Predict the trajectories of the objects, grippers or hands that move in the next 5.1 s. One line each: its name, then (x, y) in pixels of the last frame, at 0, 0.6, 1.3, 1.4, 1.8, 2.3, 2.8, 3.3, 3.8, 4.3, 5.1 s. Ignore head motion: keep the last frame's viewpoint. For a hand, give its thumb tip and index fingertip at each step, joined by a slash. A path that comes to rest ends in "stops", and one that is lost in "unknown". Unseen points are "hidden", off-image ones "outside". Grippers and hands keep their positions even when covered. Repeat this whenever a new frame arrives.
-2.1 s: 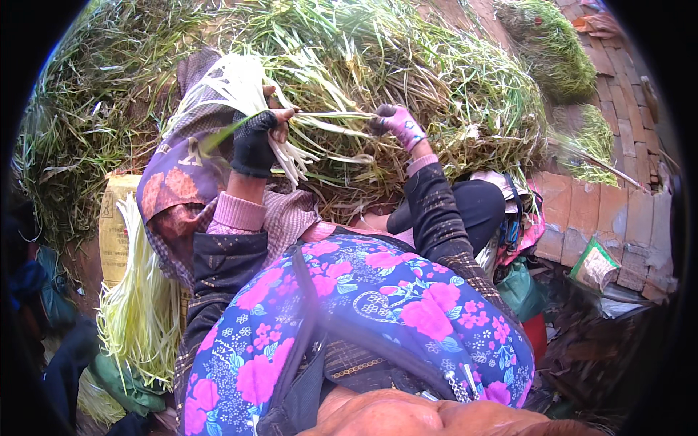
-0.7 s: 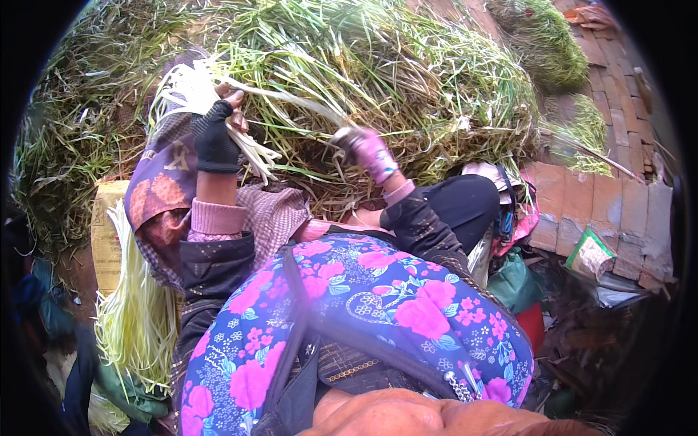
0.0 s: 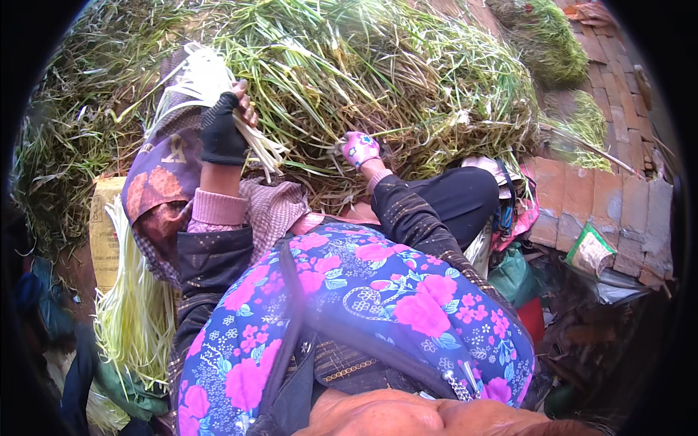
bundle of peeled pale stalks: (216, 93) (270, 94) (267, 92) (263, 92) (263, 92) (266, 93) (259, 92) (201, 91) (217, 90) (232, 82) (270, 95)
long pale green stalk: hidden (299, 110) (300, 115) (301, 116) (299, 114) (304, 117) (295, 131) (288, 101) (286, 110) hidden hidden
left hand: (240, 87)/(244, 86) (301, 118)/(293, 114) (301, 115)/(293, 112) (298, 114)/(290, 109) (295, 117)/(288, 106) (300, 117)/(292, 105) (289, 114)/(279, 106) (240, 91)/(229, 84) (248, 95)/(240, 87) (256, 94)/(255, 86) (303, 122)/(295, 119)
right hand: (340, 142)/(348, 140) (307, 131)/(308, 131) (320, 121)/(315, 123) (321, 120)/(316, 122) (308, 127)/(309, 125) (310, 124)/(312, 127) (319, 141)/(324, 136) (455, 113)/(467, 109) (330, 133)/(325, 143) (321, 120)/(323, 117) (311, 144)/(313, 135)

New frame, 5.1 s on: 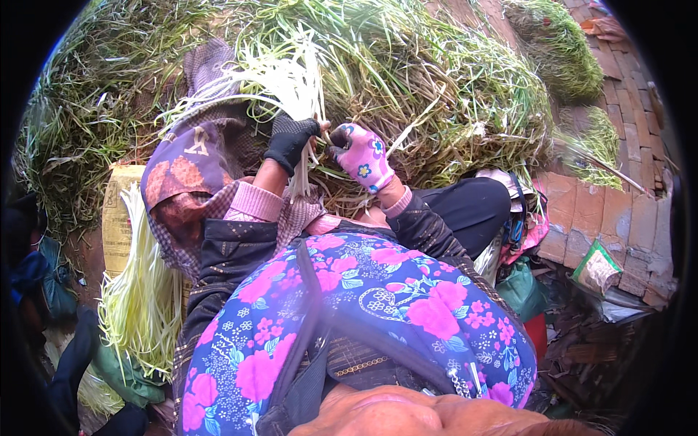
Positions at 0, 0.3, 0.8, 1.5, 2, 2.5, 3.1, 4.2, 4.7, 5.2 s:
bundle of peeled pale stalks: (294, 96) (295, 95) (290, 94) (284, 92) (247, 86) (282, 91) (283, 90) (296, 90) (231, 90) (250, 86)
long pale green stalk: (323, 118) (323, 117) (322, 128) (318, 128) (322, 176) (312, 155) (317, 157) (317, 129) hidden hidden
left hand: (326, 124)/(318, 121) (321, 127)/(315, 118) (319, 118)/(315, 121) (307, 115)/(308, 106) (266, 100)/(278, 92) (301, 114)/(306, 108) (305, 112)/(308, 105) (312, 107)/(313, 98) (257, 86)/(252, 77) (276, 92)/(281, 89)
right hand: (332, 146)/(335, 138) (327, 131)/(324, 131) (336, 141)/(343, 142) (317, 147)/(319, 144) (458, 107)/(467, 108) (318, 103)/(314, 103) (329, 129)/(329, 122) (318, 133)/(313, 139) (355, 101)/(359, 97) (388, 116)/(387, 109)

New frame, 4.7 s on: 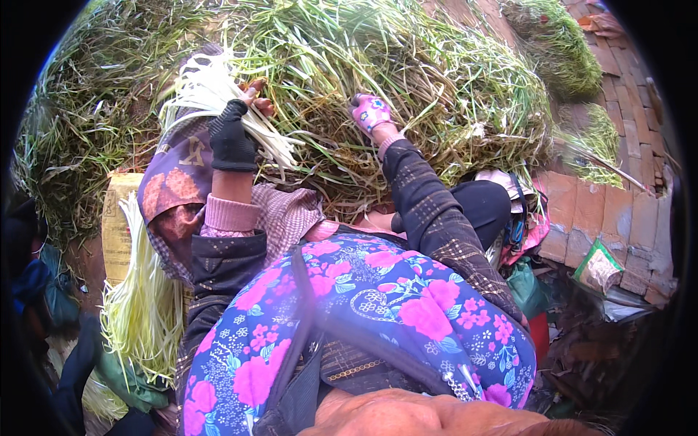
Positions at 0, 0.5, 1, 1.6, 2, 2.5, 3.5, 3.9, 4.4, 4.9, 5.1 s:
bundle of peeled pale stalks: (224, 98) (243, 94) (277, 101) (281, 100) (277, 98) (284, 100) (293, 103) (248, 94) (214, 95) (234, 93) (275, 89)
clump of leafy green stalks: hidden (350, 87) (322, 107) (322, 107) (323, 120) (319, 109) (324, 117) (306, 118) (263, 119) (334, 56) (291, 134)
left hand: (249, 94)/(245, 84) (269, 100)/(274, 96) (306, 117)/(308, 118) (309, 120)/(307, 125) (307, 120)/(303, 128) (317, 125)/(309, 131) (322, 130)/(315, 134) (274, 106)/(276, 105) (229, 94)/(239, 91) (260, 96)/(265, 86) (293, 111)/(294, 96)
right hand: (351, 105)/(355, 100) (384, 121)/(383, 113) (340, 151)/(338, 139) (322, 138)/(328, 132) (336, 143)/(339, 142) (324, 139)/(326, 136) (328, 145)/(330, 143) (332, 150)/(340, 150) (451, 114)/(468, 105) (380, 110)/(363, 118) (300, 160)/(300, 156)

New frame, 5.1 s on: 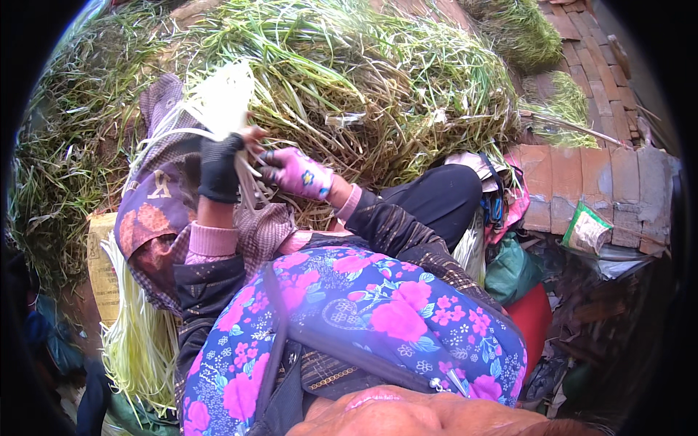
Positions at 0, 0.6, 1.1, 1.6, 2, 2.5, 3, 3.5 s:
bundle of peeled pale stalks: (227, 111) (182, 127) (197, 124) (238, 122) (242, 123) (238, 120) (247, 124) (232, 118)
clump of leafy green stalks: hidden hidden (307, 99) (275, 121) (281, 124) (280, 121) (275, 117) (269, 137)
left hand: (246, 130)/(247, 114) (201, 124)/(192, 111) (225, 123)/(219, 111) (277, 139)/(272, 145) (275, 141)/(280, 141) (268, 141)/(276, 141) (283, 146)/(278, 140) (266, 139)/(265, 138)
right hand: (261, 176)/(262, 172) (300, 180)/(299, 176) (332, 127)/(337, 122) (290, 160)/(298, 151) (314, 140)/(318, 131) (284, 161)/(278, 160) (289, 153)/(292, 155) (286, 185)/(295, 184)

